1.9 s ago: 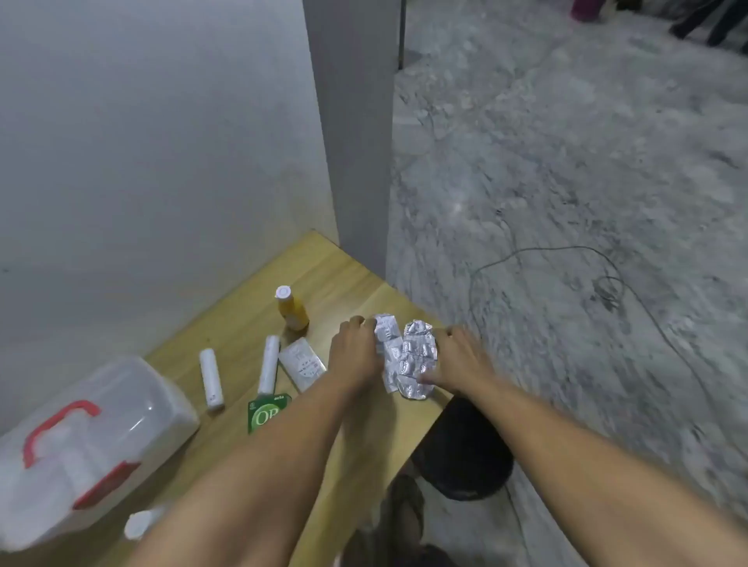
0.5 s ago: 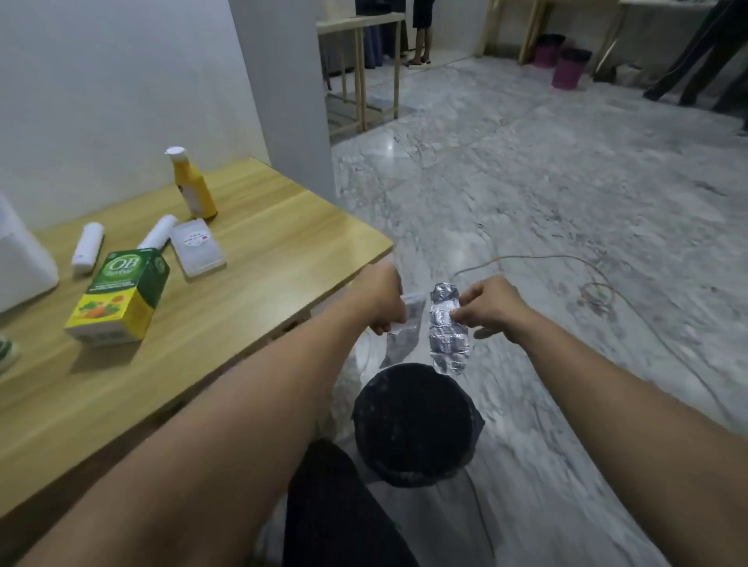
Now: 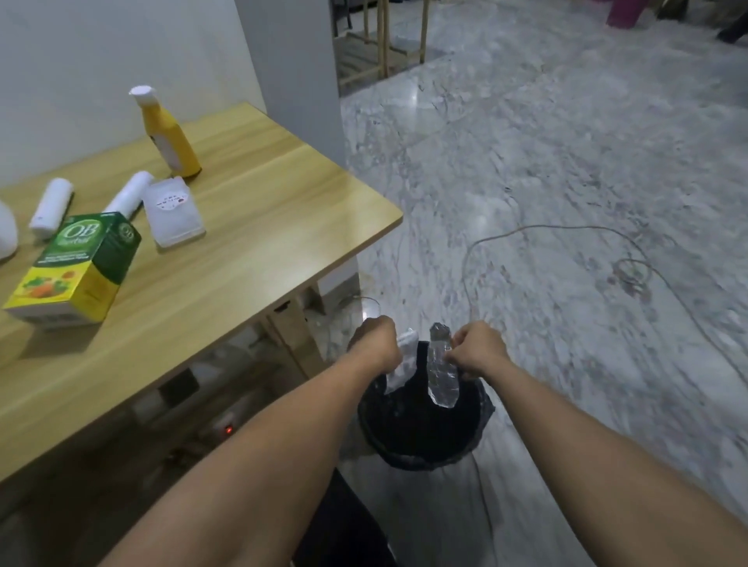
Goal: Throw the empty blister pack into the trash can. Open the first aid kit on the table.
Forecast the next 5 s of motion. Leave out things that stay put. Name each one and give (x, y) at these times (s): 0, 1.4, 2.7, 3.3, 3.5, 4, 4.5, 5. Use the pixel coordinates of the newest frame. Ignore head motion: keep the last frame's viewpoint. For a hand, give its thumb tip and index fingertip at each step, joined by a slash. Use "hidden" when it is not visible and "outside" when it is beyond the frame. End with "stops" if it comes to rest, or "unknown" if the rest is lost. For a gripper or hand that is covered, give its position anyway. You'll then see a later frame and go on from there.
translucent first aid kit with red latch: (6, 230) (6, 230) (6, 230) outside outside outside outside outside
left hand: (386, 353)/(388, 348) (169, 254)/(163, 230) outside outside outside outside outside outside
right hand: (457, 359)/(454, 358) (226, 213)/(235, 190) outside outside outside outside outside outside

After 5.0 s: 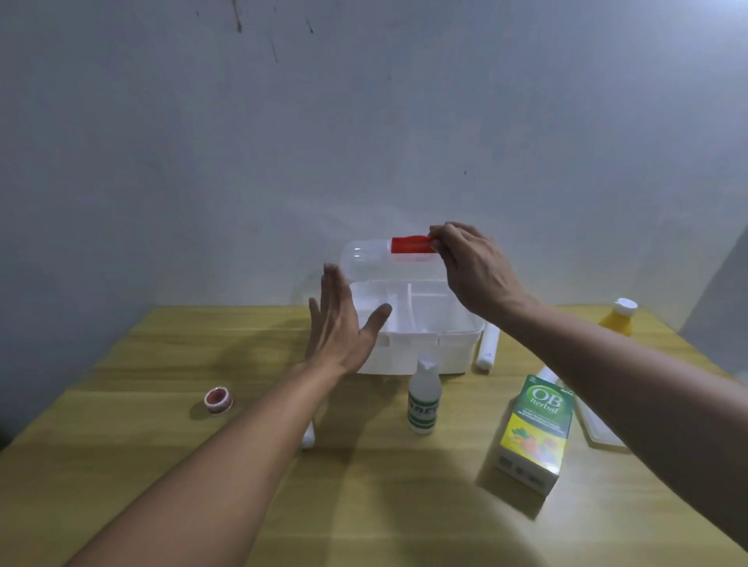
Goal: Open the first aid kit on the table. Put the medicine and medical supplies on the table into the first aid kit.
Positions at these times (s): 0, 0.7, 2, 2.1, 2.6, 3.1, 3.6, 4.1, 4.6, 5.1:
translucent first aid kit with red latch: (411, 310) (413, 295) stops
green and yellow medicine box: (536, 433) (536, 433) (513, 324) (501, 300) (432, 322) (434, 334) stops
flat white gauze packet: (600, 426) (600, 426) (600, 426) (600, 426) (608, 421) (616, 417) (623, 413) (543, 310) (431, 314) (429, 315)
left hand: (388, 305)/(336, 263) (379, 323)/(359, 282) (390, 307)/(377, 281) (388, 309)/(375, 280) (389, 310)/(372, 279) (390, 309)/(381, 281) (402, 305)/(391, 281) (407, 304)/(402, 283) (398, 306)/(391, 276) (406, 305)/(393, 278)
right hand: (437, 239)/(434, 233) (446, 205)/(445, 193) (550, 339)/(510, 292) (527, 310)/(496, 264) (431, 332)/(438, 307) (444, 317)/(448, 297) (579, 416)/(614, 376) (548, 333)/(533, 299) (445, 320)/(431, 302) (432, 330)/(426, 307)

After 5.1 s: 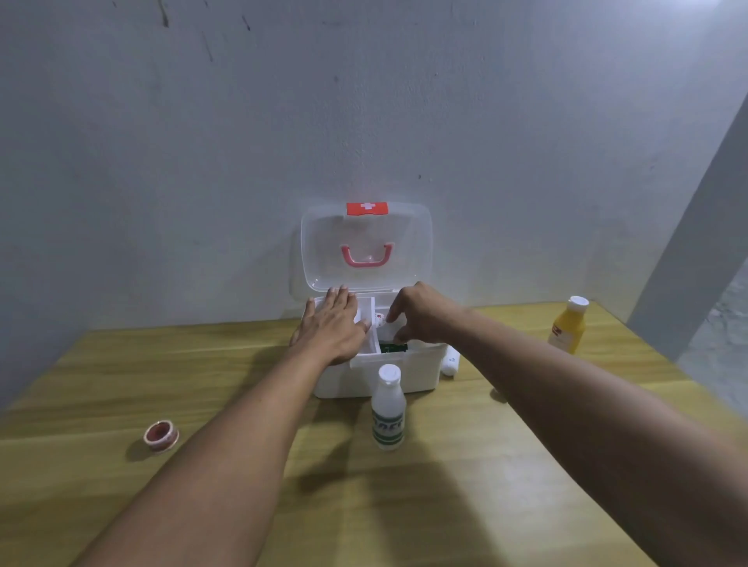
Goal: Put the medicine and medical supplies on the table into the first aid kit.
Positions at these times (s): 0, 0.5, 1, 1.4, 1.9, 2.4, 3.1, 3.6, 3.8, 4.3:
flat white gauze packet: (387, 326) (401, 331) stops
white bottle with green label: (388, 407) (388, 407) (388, 407) (388, 407) (387, 410) (405, 300) (389, 334) stops
yellow bottle with white cap: (569, 326) (569, 326) (569, 326) (569, 326) (569, 326) (569, 326) (569, 326) (575, 341) (571, 338) (452, 283)
long white bandage roll: (514, 384) (514, 384) (502, 379) (488, 371) stops
right hand: (394, 338)/(388, 315) (484, 328)/(475, 315) (509, 369)/(489, 359) (475, 355)/(457, 345) (388, 395)/(374, 370) (405, 274)/(401, 256) (394, 335)/(390, 301) (566, 310)/(557, 294) (575, 311)/(562, 303) (462, 234)/(451, 230)

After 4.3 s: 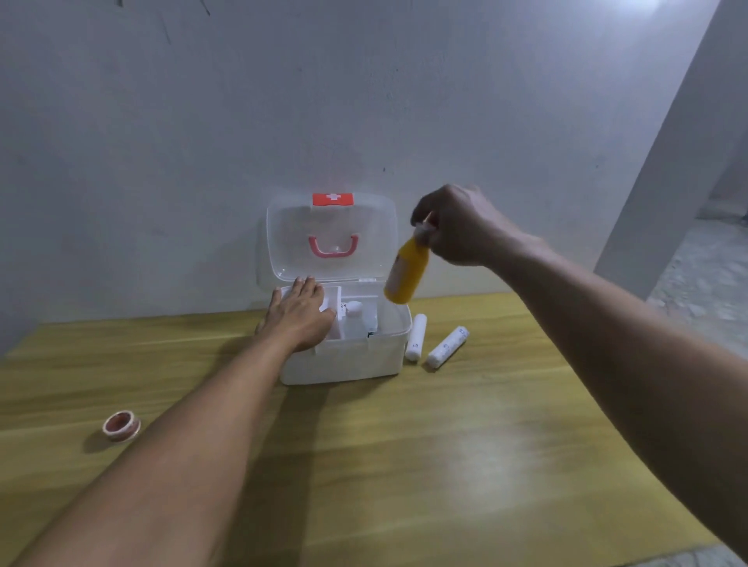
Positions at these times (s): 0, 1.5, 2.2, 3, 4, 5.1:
yellow bottle with white cap: (408, 267) (383, 315) stops
long white bandage roll: (448, 347) (448, 347) (431, 357) (395, 292) hidden hidden
long white bandage roll: (416, 337) (416, 337) (420, 354) (388, 293) hidden hidden
left hand: (328, 304)/(317, 279) (329, 304)/(317, 278) (329, 304)/(317, 278) (330, 303)/(317, 279) (323, 295)/(316, 270) (246, 422)/(214, 418)
right hand: (422, 223)/(412, 220) (447, 337)/(431, 334) (435, 357)/(417, 345) (387, 282)/(402, 256) (367, 329)/(376, 287) (357, 338)/(354, 298)

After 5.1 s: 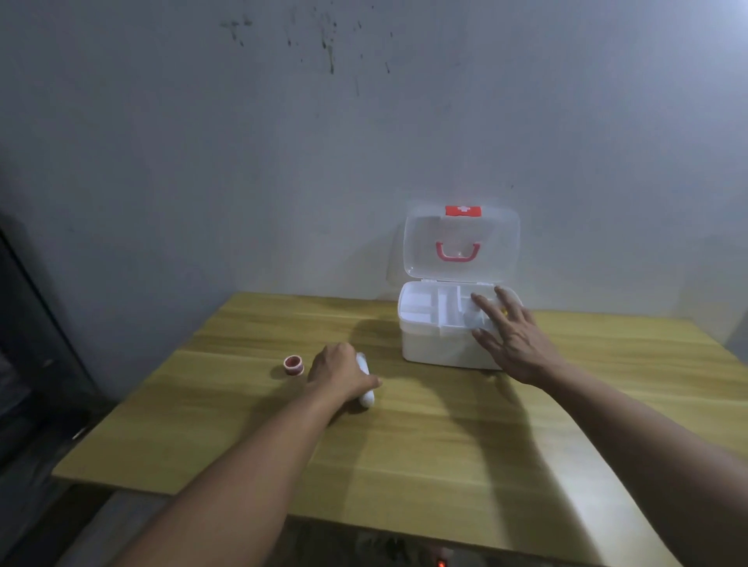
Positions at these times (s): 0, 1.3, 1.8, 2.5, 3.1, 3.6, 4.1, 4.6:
pair of white gauze rolls: (362, 381) (447, 287) (454, 298) (441, 299) stops
red and white tape rolls: (293, 366) (293, 366) hidden hidden hidden (320, 363) (413, 287) (432, 316)
left hand: (381, 379)/(356, 372) (437, 286)/(424, 295) (430, 276)/(429, 291) (416, 293)/(412, 280) (347, 376)/(315, 361) (340, 372)/(336, 366) (437, 295)/(424, 288) (432, 300)/(424, 299)

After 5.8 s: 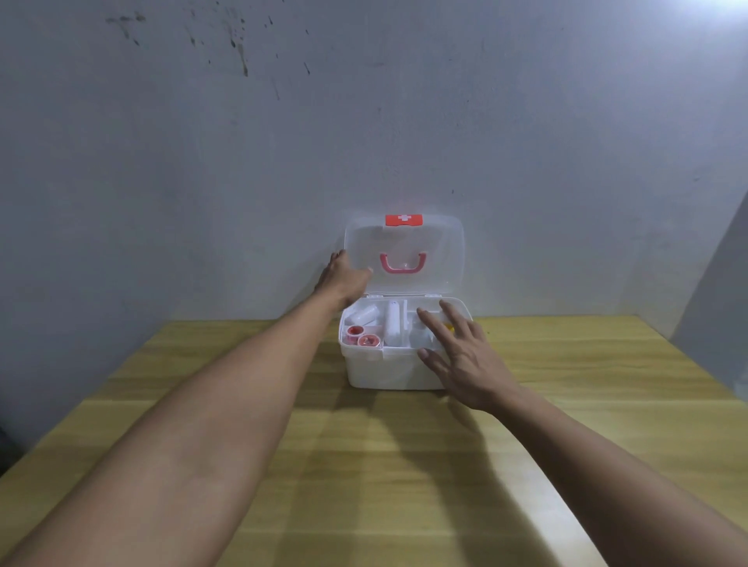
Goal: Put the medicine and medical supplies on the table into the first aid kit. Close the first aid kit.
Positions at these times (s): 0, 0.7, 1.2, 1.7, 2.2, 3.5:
translucent first aid kit with red latch: (404, 304) (405, 311) (405, 326) (405, 337) (407, 341) (405, 328)
left hand: (373, 269)/(358, 261) (350, 250)/(339, 238) (348, 284)/(341, 268) (353, 321)/(341, 294) (390, 356)/(368, 304) (387, 341)/(370, 297)
right hand: (421, 347)/(421, 307) (442, 294)/(460, 253) (439, 300)/(433, 267) (438, 331)/(435, 308) (431, 357)/(438, 311) (425, 339)/(432, 300)

